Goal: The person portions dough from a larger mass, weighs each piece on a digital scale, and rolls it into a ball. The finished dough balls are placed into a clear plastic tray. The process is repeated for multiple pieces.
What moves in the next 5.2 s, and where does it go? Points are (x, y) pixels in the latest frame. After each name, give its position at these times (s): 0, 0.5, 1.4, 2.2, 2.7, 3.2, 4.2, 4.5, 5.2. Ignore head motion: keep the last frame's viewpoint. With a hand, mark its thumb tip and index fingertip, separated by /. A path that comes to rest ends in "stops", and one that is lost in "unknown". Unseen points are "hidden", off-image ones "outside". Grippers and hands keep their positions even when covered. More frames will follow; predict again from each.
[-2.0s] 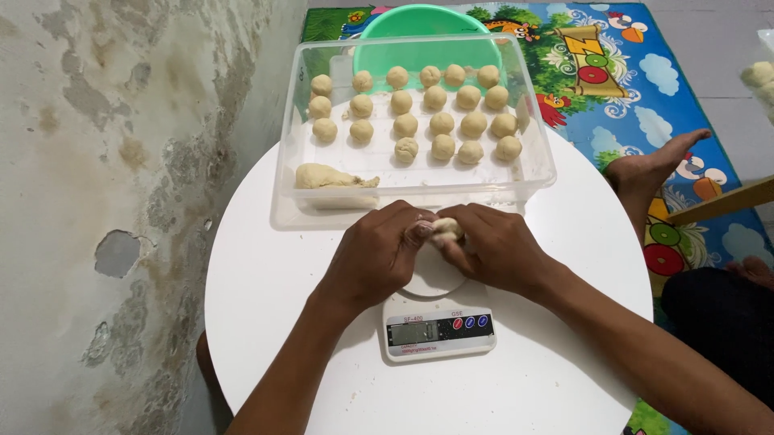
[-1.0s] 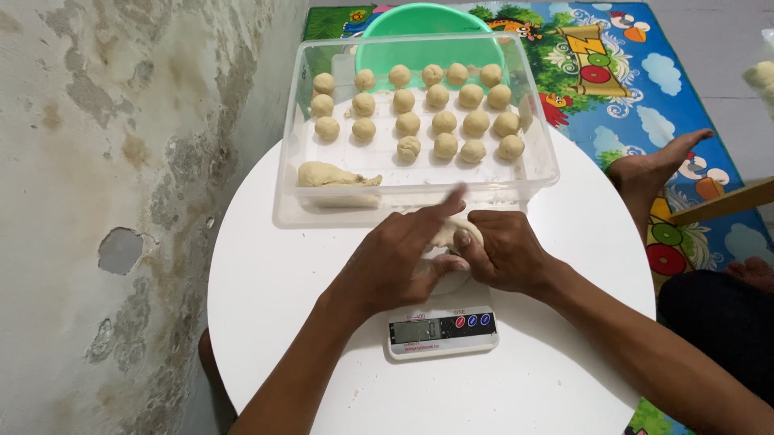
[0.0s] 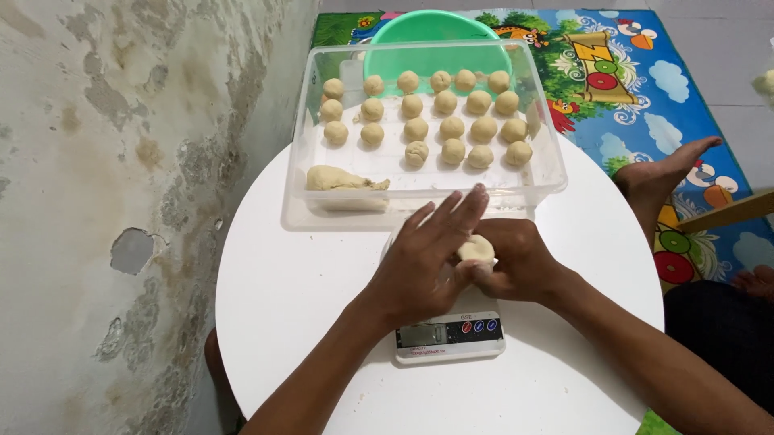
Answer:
dough portion shaped into a ball: (475, 251) (459, 238) (448, 246) (449, 229) (469, 225) (443, 237) (470, 241) (455, 243) (465, 224)
left hand: (484, 269)/(486, 198) (457, 237)/(454, 226) (444, 232)/(447, 231) (440, 227)/(440, 216) (444, 223)/(464, 210) (444, 228)/(439, 234) (477, 266)/(462, 243) (470, 251)/(452, 246) (455, 239)/(461, 242)
right hand: (452, 261)/(470, 264) (452, 254)/(465, 235) (455, 270)/(460, 271) (461, 247)/(464, 267) (471, 235)/(483, 260) (444, 273)/(471, 269) (464, 245)/(477, 246) (455, 255)/(470, 245) (465, 229)/(453, 215)

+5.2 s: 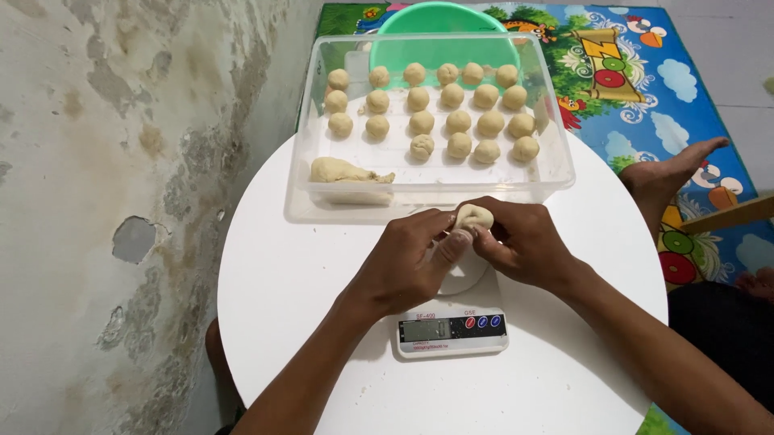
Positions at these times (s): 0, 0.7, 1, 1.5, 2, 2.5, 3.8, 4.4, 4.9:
dough portion shaped into a ball: (473, 220) (455, 226) (456, 232) (462, 232) (461, 229) (480, 215) (472, 250) stops
left hand: (464, 235)/(468, 237) (449, 229)/(456, 223) (447, 238)/(460, 230) (467, 245)/(467, 227) (447, 228)/(467, 231) (476, 244)/(472, 170) (481, 298)/(492, 207) (480, 290)/(485, 211) (479, 296)/(488, 211)
right hand: (472, 225)/(460, 211) (490, 210)/(448, 234) (457, 243)/(438, 213) (477, 227)/(461, 252) (459, 233)/(465, 258) (484, 211)/(486, 251) (506, 248)/(476, 285) (459, 254)/(470, 287) (464, 247)/(471, 286)

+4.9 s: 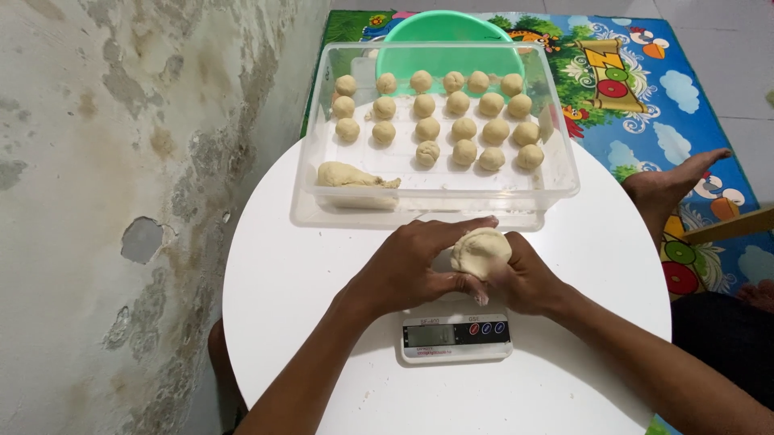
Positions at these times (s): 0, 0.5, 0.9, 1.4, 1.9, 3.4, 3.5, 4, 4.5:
left hand: (485, 301)/(495, 216) (484, 302)/(493, 218) (487, 306)/(498, 225) (488, 299)/(500, 224) (495, 305)/(506, 227) (474, 254)/(484, 211) (473, 251)/(487, 208) (429, 202)/(468, 184) (475, 260)/(488, 227)
right hand: (470, 252)/(476, 291) (472, 251)/(484, 292) (488, 244)/(484, 286) (470, 257)/(478, 298) (471, 255)/(476, 280) (492, 228)/(493, 263) (482, 247)/(492, 265) (484, 243)/(488, 272) (482, 245)/(479, 267)

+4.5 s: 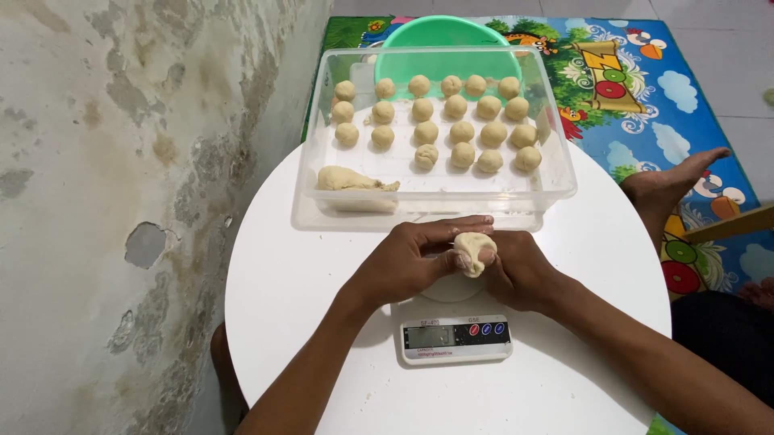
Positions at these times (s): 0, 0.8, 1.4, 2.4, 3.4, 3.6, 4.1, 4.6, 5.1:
dough portion shaped into a ball: (474, 253) (481, 253) (454, 235) (469, 261) (483, 246) (479, 246) (457, 255) hidden hidden
left hand: (474, 260)/(487, 228) (480, 269)/(483, 235) (450, 230)/(451, 230) (478, 291)/(472, 249) (470, 258)/(480, 231) (455, 245)/(479, 228) (425, 224)/(438, 182) (467, 304)/(496, 226) (325, 227)/(382, 151)
right hand: (481, 246)/(480, 268) (476, 252)/(483, 274) (481, 240)/(474, 272) (482, 273)/(498, 279) (473, 235)/(470, 272) (489, 238)/(466, 270) (452, 259)/(442, 230) (486, 223)/(505, 161) (461, 421)/(453, 263)

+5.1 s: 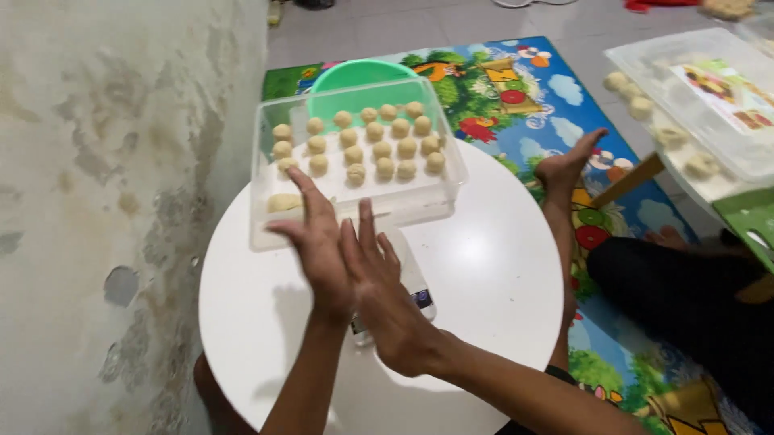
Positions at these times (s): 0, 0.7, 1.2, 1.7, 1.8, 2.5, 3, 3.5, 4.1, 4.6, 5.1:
dough portion shaped into a ball: hidden hidden (382, 295) (381, 295) (356, 309) (346, 317) (330, 225) (320, 172) stops
large elongated dough mass: (287, 202) (287, 202) (287, 202) (287, 202) (287, 202) (287, 202) (287, 202) (287, 202) (286, 197) (296, 197) (304, 193)
left hand: (268, 220)/(304, 163) (272, 271)/(273, 178) (342, 329)/(343, 234) (330, 355)/(341, 233) (280, 310)/(291, 218) (236, 295)/(276, 213) (270, 247)/(319, 223) (262, 158)/(262, 151) (293, 207)/(303, 193) (299, 208)/(309, 193) (301, 197)/(311, 190)
right hand: (354, 298)/(349, 219) (399, 319)/(357, 232) (434, 283)/(368, 179) (394, 246)/(365, 199) (379, 305)/(357, 235) (354, 338)/(338, 265) (338, 326)/(305, 287) (314, 190)/(310, 174) (331, 185)/(312, 178) (336, 183)/(318, 171) (323, 179)/(322, 171)

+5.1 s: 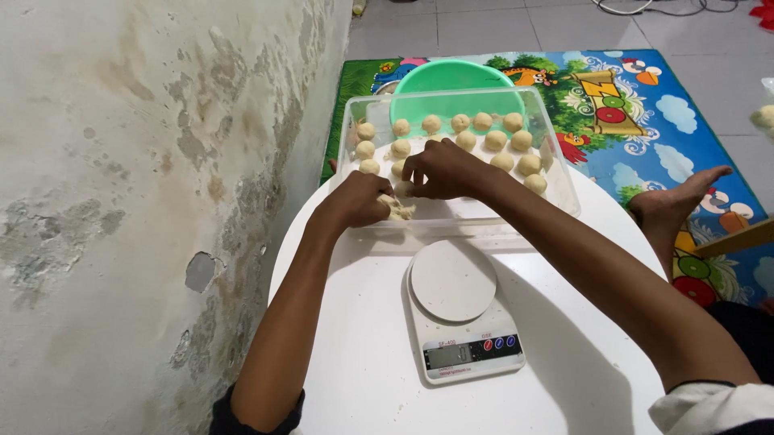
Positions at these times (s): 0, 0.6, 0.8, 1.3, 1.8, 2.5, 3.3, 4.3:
small ragged dough piece: hidden hidden hidden hidden (466, 246) (464, 277) stops
right hand: (410, 192)/(410, 184) (397, 213)/(406, 200) (392, 209)/(402, 195) (408, 206)/(408, 198) (473, 254)/(460, 224) (480, 261)/(455, 258) (404, 212)/(429, 212) (460, 269)/(452, 261)

